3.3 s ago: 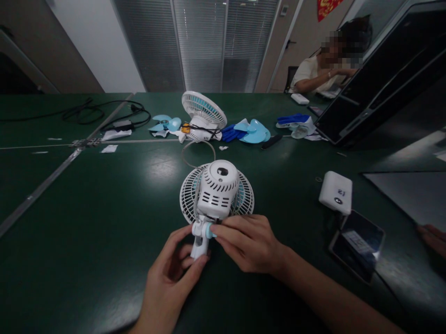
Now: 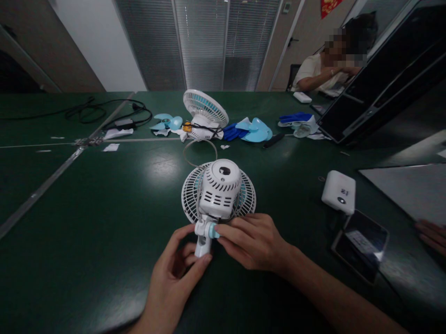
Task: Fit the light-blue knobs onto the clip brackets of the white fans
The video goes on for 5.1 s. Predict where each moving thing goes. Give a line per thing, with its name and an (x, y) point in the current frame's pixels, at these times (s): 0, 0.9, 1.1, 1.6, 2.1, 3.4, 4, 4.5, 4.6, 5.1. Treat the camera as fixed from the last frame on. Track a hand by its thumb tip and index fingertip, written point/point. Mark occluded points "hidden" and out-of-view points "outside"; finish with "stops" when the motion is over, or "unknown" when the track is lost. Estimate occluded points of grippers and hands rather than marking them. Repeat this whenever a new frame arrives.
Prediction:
right hand: (224, 241)/(217, 230) (218, 239)/(220, 237) (220, 243)/(221, 236) (217, 231)/(221, 245) (218, 235)/(220, 236) (218, 234)/(223, 242) (229, 236)/(219, 230) (228, 239)/(217, 232) (233, 238)/(219, 233) (218, 230)/(225, 240)

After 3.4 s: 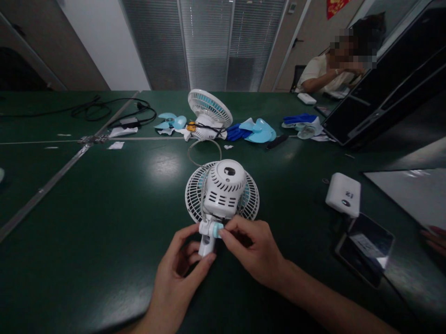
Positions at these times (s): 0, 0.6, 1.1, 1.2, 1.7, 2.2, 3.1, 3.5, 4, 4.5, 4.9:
right hand: (222, 233)/(226, 242) (233, 236)/(223, 230) (232, 239)/(222, 232) (237, 238)/(223, 233) (222, 229)/(229, 240) (230, 239)/(223, 228) (224, 232)/(227, 237) (226, 238)/(223, 228) (228, 240)/(224, 231) (226, 229)/(230, 237) (225, 237)/(225, 235)

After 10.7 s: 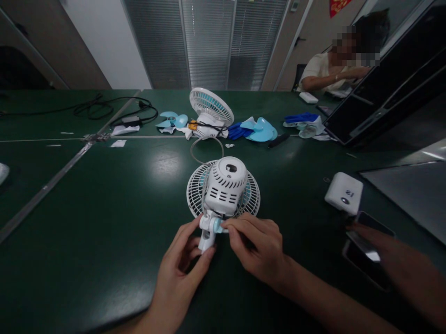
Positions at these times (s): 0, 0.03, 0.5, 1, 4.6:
white fan with clip bracket: (224, 190) (224, 190) (224, 190) (224, 190) (114, 139)
left hand: (211, 247)/(204, 220) (211, 247)/(203, 220) (211, 248)/(203, 221) (210, 249)/(202, 221) (118, 159)/(111, 153)
right hand: (231, 228)/(223, 228) (231, 228)/(224, 228) (232, 228)/(223, 226) (230, 232)/(222, 233) (224, 240)/(208, 233)

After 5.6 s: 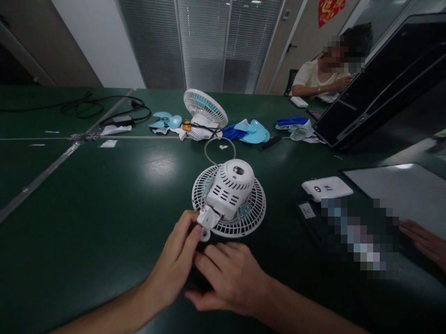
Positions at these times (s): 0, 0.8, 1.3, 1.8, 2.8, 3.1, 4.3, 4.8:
white clip bracket: (203, 234) (189, 235) (195, 239) (201, 229) stops
light-blue knob: hidden hidden (233, 229) (225, 233) (217, 223) (217, 220) (214, 225) (215, 224)
left hand: (201, 226)/(210, 223) (192, 250)/(200, 228) (196, 235)/(199, 222) (200, 235)/(202, 217) (204, 237)/(206, 217) (203, 241)/(206, 218) stops
right hand: (187, 293)/(197, 263) (205, 274)/(193, 268) (230, 230)/(232, 224) (224, 236)/(224, 230) (221, 235)/(213, 226) (225, 236)/(212, 224) (228, 233)/(218, 223) (232, 230)/(227, 220)

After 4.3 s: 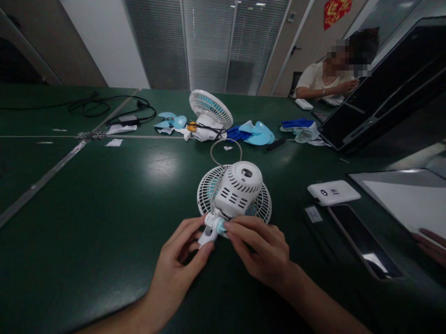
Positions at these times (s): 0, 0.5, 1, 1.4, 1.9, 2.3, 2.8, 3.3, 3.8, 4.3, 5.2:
left hand: (211, 244)/(213, 221) (211, 243)/(213, 221) (211, 244)/(212, 221) (210, 242)/(212, 220) (211, 244)/(213, 221) (212, 244)/(214, 222) (212, 245)/(214, 222) (214, 248)/(217, 225) (214, 248)/(216, 225) (215, 247)/(217, 226) (195, 268)/(202, 246)
right hand: (234, 235)/(225, 225) (239, 232)/(234, 222) (241, 236)/(235, 222) (238, 235)/(231, 223) (229, 235)/(226, 230) (231, 238)/(227, 229) (231, 236)/(223, 227) (227, 235)/(232, 242) (231, 237)/(231, 235) (232, 236)/(233, 236) (236, 239)/(224, 233)

